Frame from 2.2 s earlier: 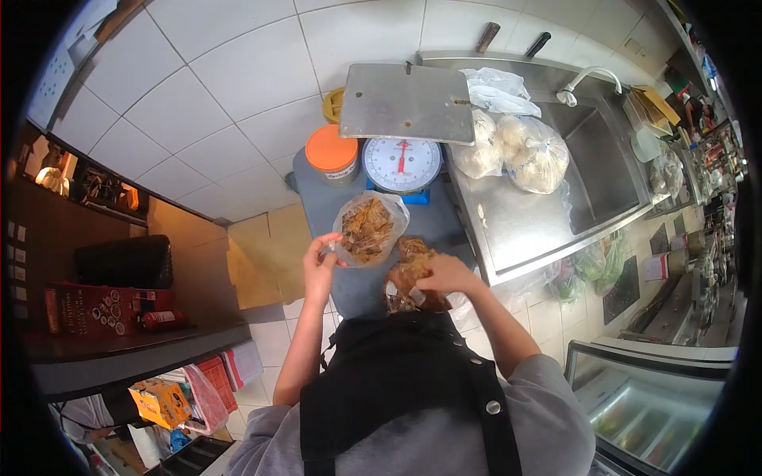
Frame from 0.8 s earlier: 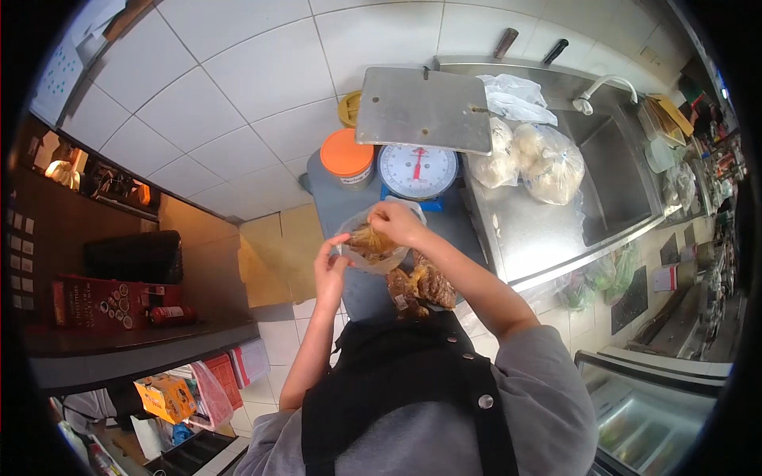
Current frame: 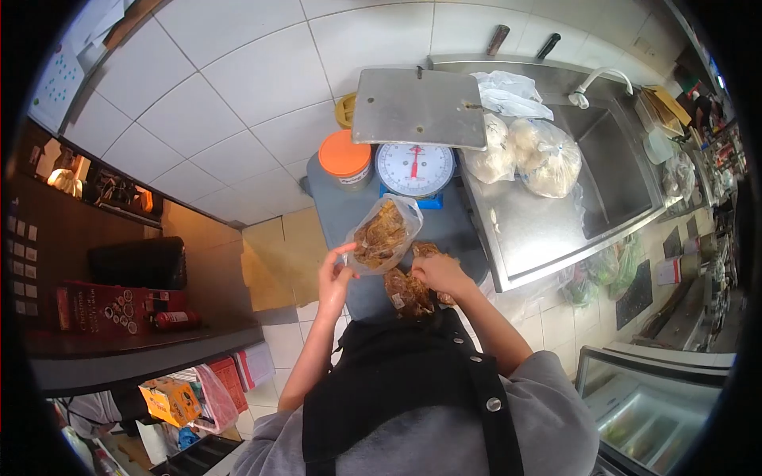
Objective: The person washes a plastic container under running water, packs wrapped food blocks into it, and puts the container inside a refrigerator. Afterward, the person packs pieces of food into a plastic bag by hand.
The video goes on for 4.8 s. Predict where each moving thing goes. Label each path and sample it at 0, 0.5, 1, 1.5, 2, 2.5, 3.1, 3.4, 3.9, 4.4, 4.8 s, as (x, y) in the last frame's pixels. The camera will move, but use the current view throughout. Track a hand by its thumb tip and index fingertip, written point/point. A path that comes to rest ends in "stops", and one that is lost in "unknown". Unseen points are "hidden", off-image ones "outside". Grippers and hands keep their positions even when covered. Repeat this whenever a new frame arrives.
wrapped brown food packet: (429, 255) (429, 255) (429, 255) (429, 255) (429, 255) (429, 255) (429, 255) (429, 255) (429, 255) (429, 255) (437, 275)
wrapped brown food packet: (424, 281) (432, 277) (432, 277) (432, 277) (432, 277) (432, 277) (432, 277) (442, 283) (381, 251) (397, 232) (403, 233)
left hand: (350, 266)/(354, 245) (348, 270)/(351, 247) (354, 264)/(357, 241) (352, 270)/(357, 247) (348, 263)/(352, 241) (354, 255)/(358, 231) (353, 261)/(357, 237) (359, 259)/(362, 235) (357, 261)/(364, 238) (351, 258)/(344, 245) (359, 250)/(361, 242)
right hand: (416, 266)/(417, 265) (375, 227)/(372, 225) (386, 251)/(376, 215) (384, 241)/(385, 223) (393, 244)/(398, 238) (419, 274)/(422, 261) (423, 264)/(436, 242) (431, 276)/(444, 254) (383, 224)/(378, 230) (430, 246)/(432, 227) (427, 268)/(442, 251)

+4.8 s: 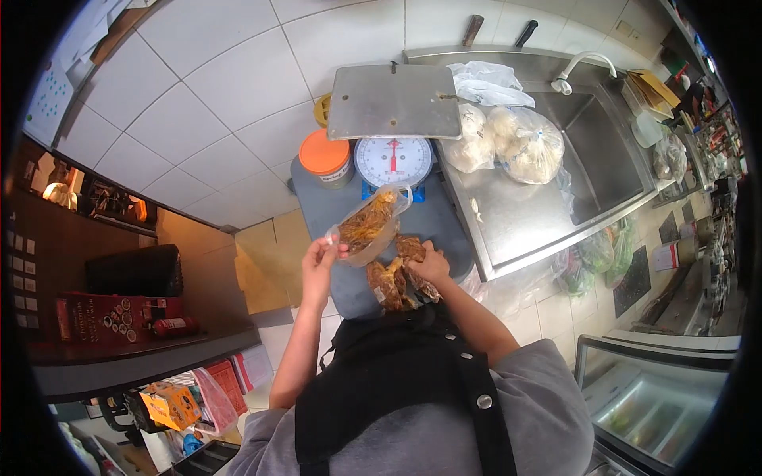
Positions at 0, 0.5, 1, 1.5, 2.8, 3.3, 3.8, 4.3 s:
clear plastic bag: (370, 224) (369, 223) (361, 228) (360, 224) (354, 229) (347, 242) (353, 258) (346, 261)
wrapped brown food packet with white label: (388, 286) (388, 286) (388, 286) (388, 287) (359, 226) hidden hidden hidden
wrapped brown food packet: (418, 267) (430, 253) (353, 232) (350, 218) hidden hidden hidden hidden
left hand: (335, 243)/(338, 235) (341, 246)/(334, 222) (336, 259)/(331, 229) (331, 246)/(323, 219) (319, 241)/(316, 224) (306, 232)/(311, 235) (330, 259)/(326, 252) (363, 257)/(360, 243)
right hand: (410, 261)/(425, 243) (437, 242)/(437, 228) (359, 207)/(359, 209) (374, 272)/(390, 251) (378, 206)/(386, 189) (381, 204)/(382, 215) (382, 244)/(377, 246) (352, 259)/(351, 252)

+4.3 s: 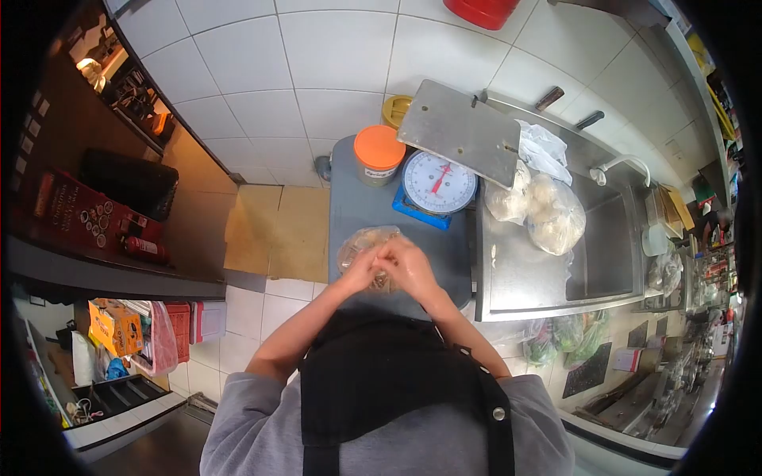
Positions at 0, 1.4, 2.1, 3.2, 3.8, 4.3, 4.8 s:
left hand: (387, 260)/(389, 246) (376, 264)/(374, 259) (373, 280)/(365, 278) (384, 244)/(382, 246) (383, 244)/(377, 244) (384, 257)/(383, 246) (379, 254)/(379, 250)
right hand: (384, 258)/(385, 252) (395, 240)/(396, 236) (405, 228)/(410, 224) (386, 240)/(387, 233) (398, 250)/(404, 244) (400, 248)/(396, 242) (386, 243)/(381, 241)

